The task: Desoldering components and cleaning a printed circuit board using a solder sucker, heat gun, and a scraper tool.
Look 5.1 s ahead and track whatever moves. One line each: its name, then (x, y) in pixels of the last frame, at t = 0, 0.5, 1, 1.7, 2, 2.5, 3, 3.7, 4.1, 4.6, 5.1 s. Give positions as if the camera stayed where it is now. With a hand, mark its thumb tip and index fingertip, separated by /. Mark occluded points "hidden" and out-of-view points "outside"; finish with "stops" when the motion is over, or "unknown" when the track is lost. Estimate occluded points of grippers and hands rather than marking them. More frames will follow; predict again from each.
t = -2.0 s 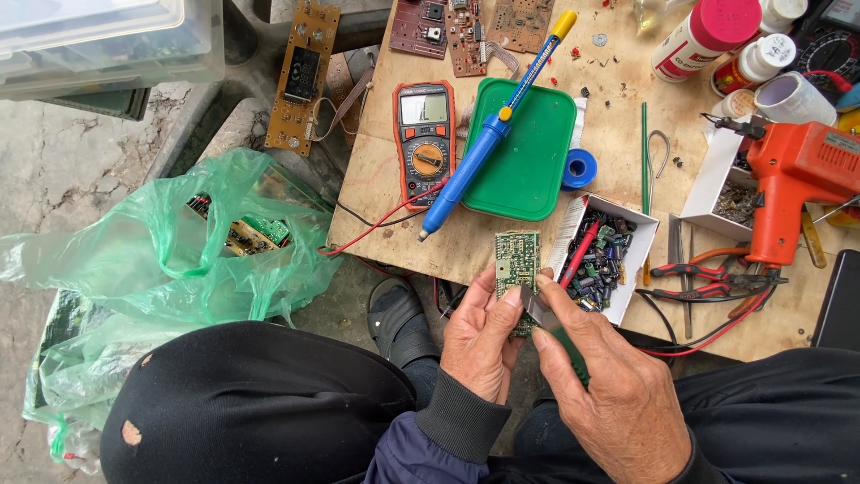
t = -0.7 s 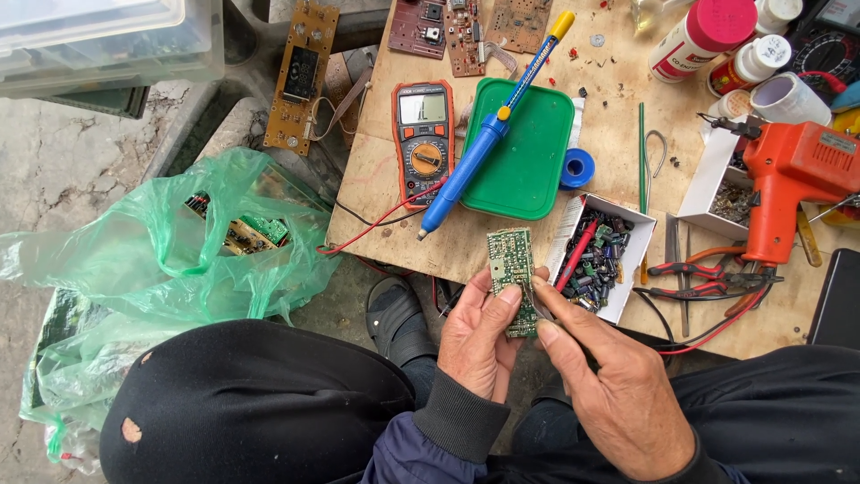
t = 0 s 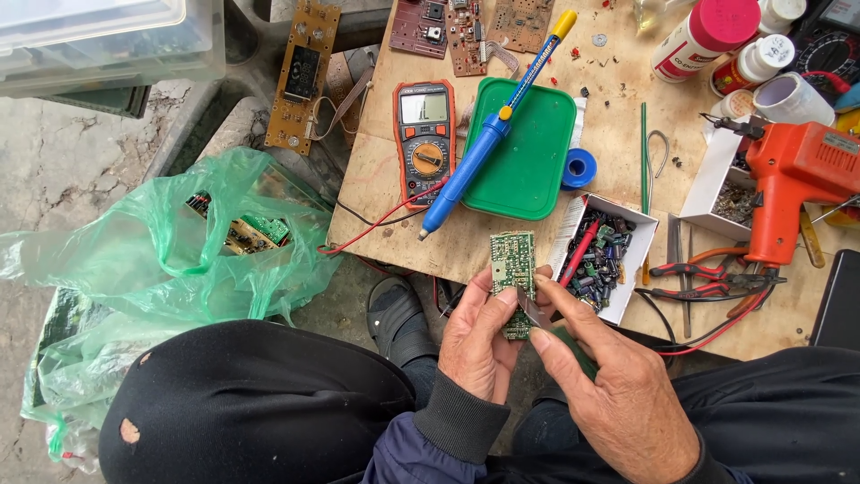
green utility knife: (571, 348) (570, 347) (569, 349) (567, 346) (567, 345) (565, 345) (563, 346) (559, 348) (575, 354) (585, 357) (586, 358)
left hand: (511, 292)/(516, 256) (503, 286)/(503, 263) (504, 288)/(497, 270) (507, 287)/(506, 260) (507, 289)/(508, 260) (508, 289)/(509, 263) stops
right hand: (540, 344)/(542, 275) (539, 342)/(540, 278) (535, 345)/(549, 273) (534, 348)/(549, 279) (534, 346)/(545, 282) (535, 345)/(547, 282) (532, 341)/(538, 277) (543, 338)/(535, 288) stops

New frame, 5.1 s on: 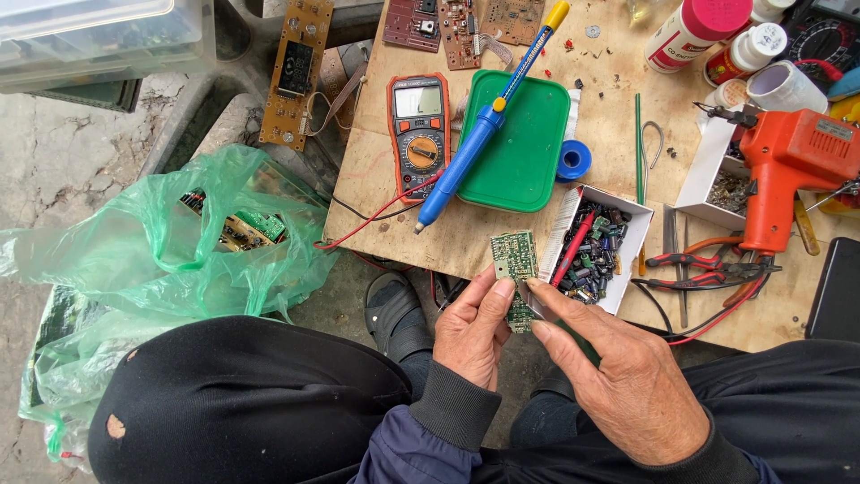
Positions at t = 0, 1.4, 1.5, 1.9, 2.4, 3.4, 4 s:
right hand: (539, 339)/(530, 282) (546, 338)/(544, 276) stops

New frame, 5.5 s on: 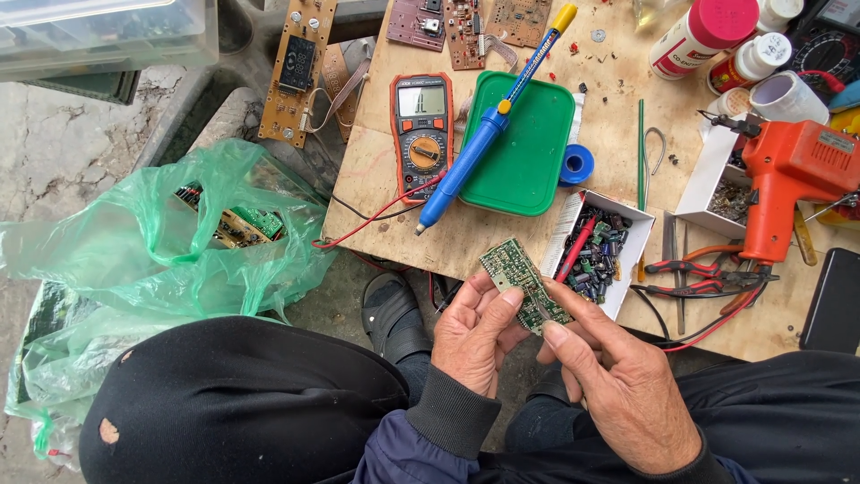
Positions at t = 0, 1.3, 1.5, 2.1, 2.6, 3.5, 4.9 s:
small green and brown circuit board: (525, 286) (516, 285) (512, 286) (515, 288) (513, 289) (511, 289) (505, 284)
green utility knife: (583, 348) (594, 373) (596, 375) (584, 373) (578, 373) (565, 360) (618, 271)
left hand: (516, 294)/(512, 264) (508, 288)/(507, 262) (504, 287)/(503, 263) (506, 287)/(505, 260) (517, 296)/(503, 261) (518, 296)/(503, 262) (505, 287)/(494, 264)
right hand: (552, 336)/(546, 281) (577, 323)/(547, 282) (578, 322)/(551, 286) (565, 323)/(536, 288) (558, 329)/(533, 291) (544, 332)/(524, 293) (591, 262)/(597, 244)

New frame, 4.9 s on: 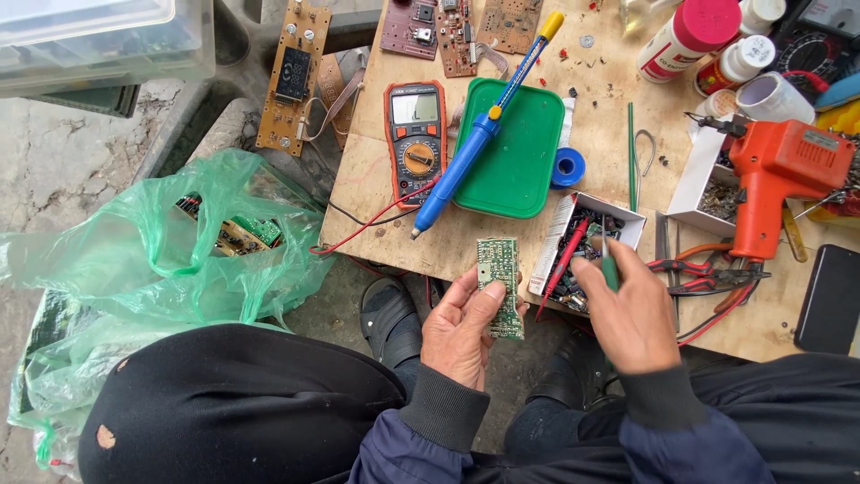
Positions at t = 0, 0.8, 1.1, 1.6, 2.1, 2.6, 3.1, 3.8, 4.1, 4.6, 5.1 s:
small green and brown circuit board: (500, 286) (510, 299) (506, 301) (510, 303) (508, 300) (522, 286) (545, 255) (494, 264) (483, 260) (498, 275) (494, 275)
green utility knife: (610, 272) (604, 244) stops
left hand: (499, 289)/(489, 267) (505, 295)/(502, 263) (500, 295)/(504, 261) (501, 295)/(514, 274) (501, 294)/(518, 283) (511, 285)/(516, 262) (531, 278)/(536, 256) (468, 261)/(493, 260) (454, 266)/(474, 257) (505, 278)/(480, 257) (504, 275)/(509, 266)
right hand: (582, 262)/(589, 245) (543, 298)/(533, 284) (528, 307)/(527, 283) (522, 310)/(527, 292) (529, 303)/(528, 293) (540, 284)/(539, 279) (555, 268)/(555, 274) (577, 262)/(562, 266) (579, 225)/(567, 231) (570, 115)/(568, 118) (585, 111)/(580, 115)

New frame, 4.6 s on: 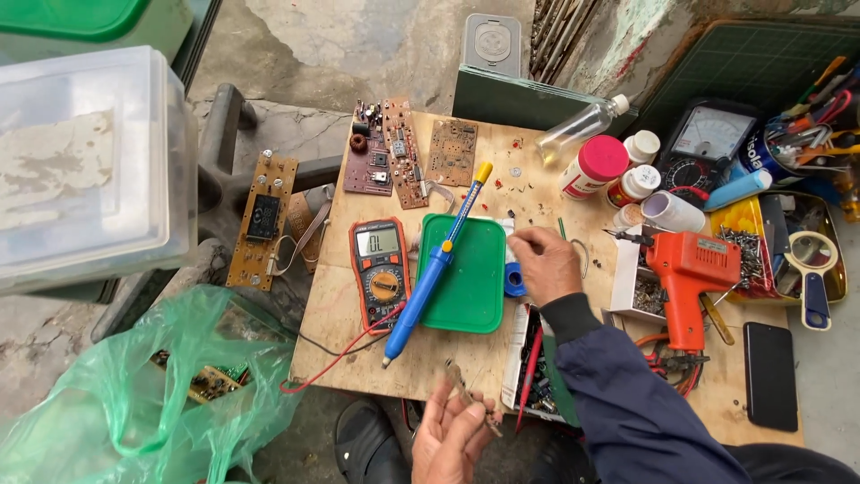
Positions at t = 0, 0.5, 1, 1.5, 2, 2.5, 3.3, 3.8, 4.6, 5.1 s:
small green and brown circuit board: (470, 397) (466, 392) (464, 380) (487, 395) (493, 400) (498, 398) (501, 396) (506, 392) stops
left hand: (477, 403)/(451, 377) (476, 393)/(480, 380) (469, 380)/(470, 367) (488, 399)/(487, 379) (495, 407)/(485, 377) (481, 396)/(477, 381) (486, 399)/(481, 375) (489, 402)/(490, 377) stops
right hand: (512, 241)/(511, 243) (524, 237)/(520, 239) (529, 250)/(524, 251) (538, 424)/(535, 390) (512, 450)/(516, 396) (509, 445)/(520, 396) (510, 442)/(522, 396) (514, 437)/(525, 396) (514, 435)/(528, 394) (516, 434)/(531, 391)

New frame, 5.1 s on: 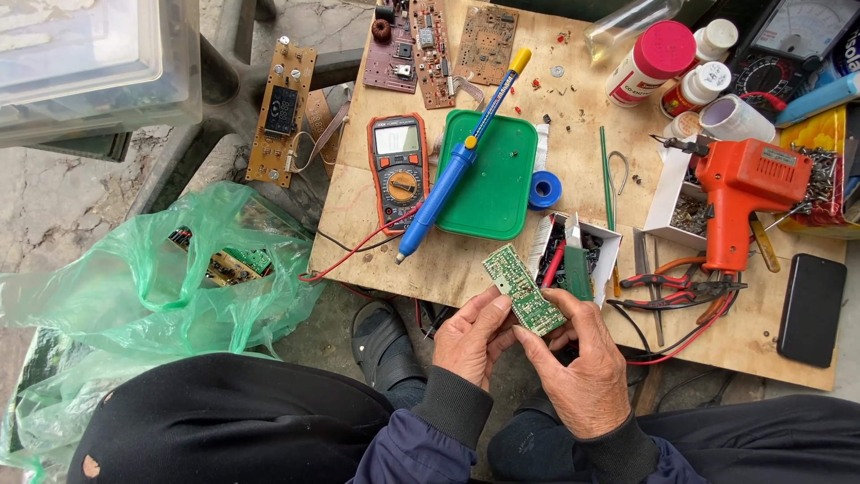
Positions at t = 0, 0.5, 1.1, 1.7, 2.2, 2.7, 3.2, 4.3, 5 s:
small green and brown circuit board: (523, 290) (523, 291) (521, 293) (516, 295) (508, 297) (506, 290) stops
left hand: (505, 302)/(504, 287) (504, 302)/(503, 288) (502, 301)/(503, 289) (505, 302)/(499, 291) (497, 298)/(489, 284) (494, 296)/(496, 288) (490, 295)/(495, 291) stops
right hand: (524, 332)/(544, 293) (523, 331)/(545, 294) (520, 331)/(544, 296) (518, 335)/(540, 297) (518, 334)/(516, 303) (525, 332)/(513, 304) (526, 337)/(531, 308) (523, 334)/(525, 309) (513, 334)/(519, 311)

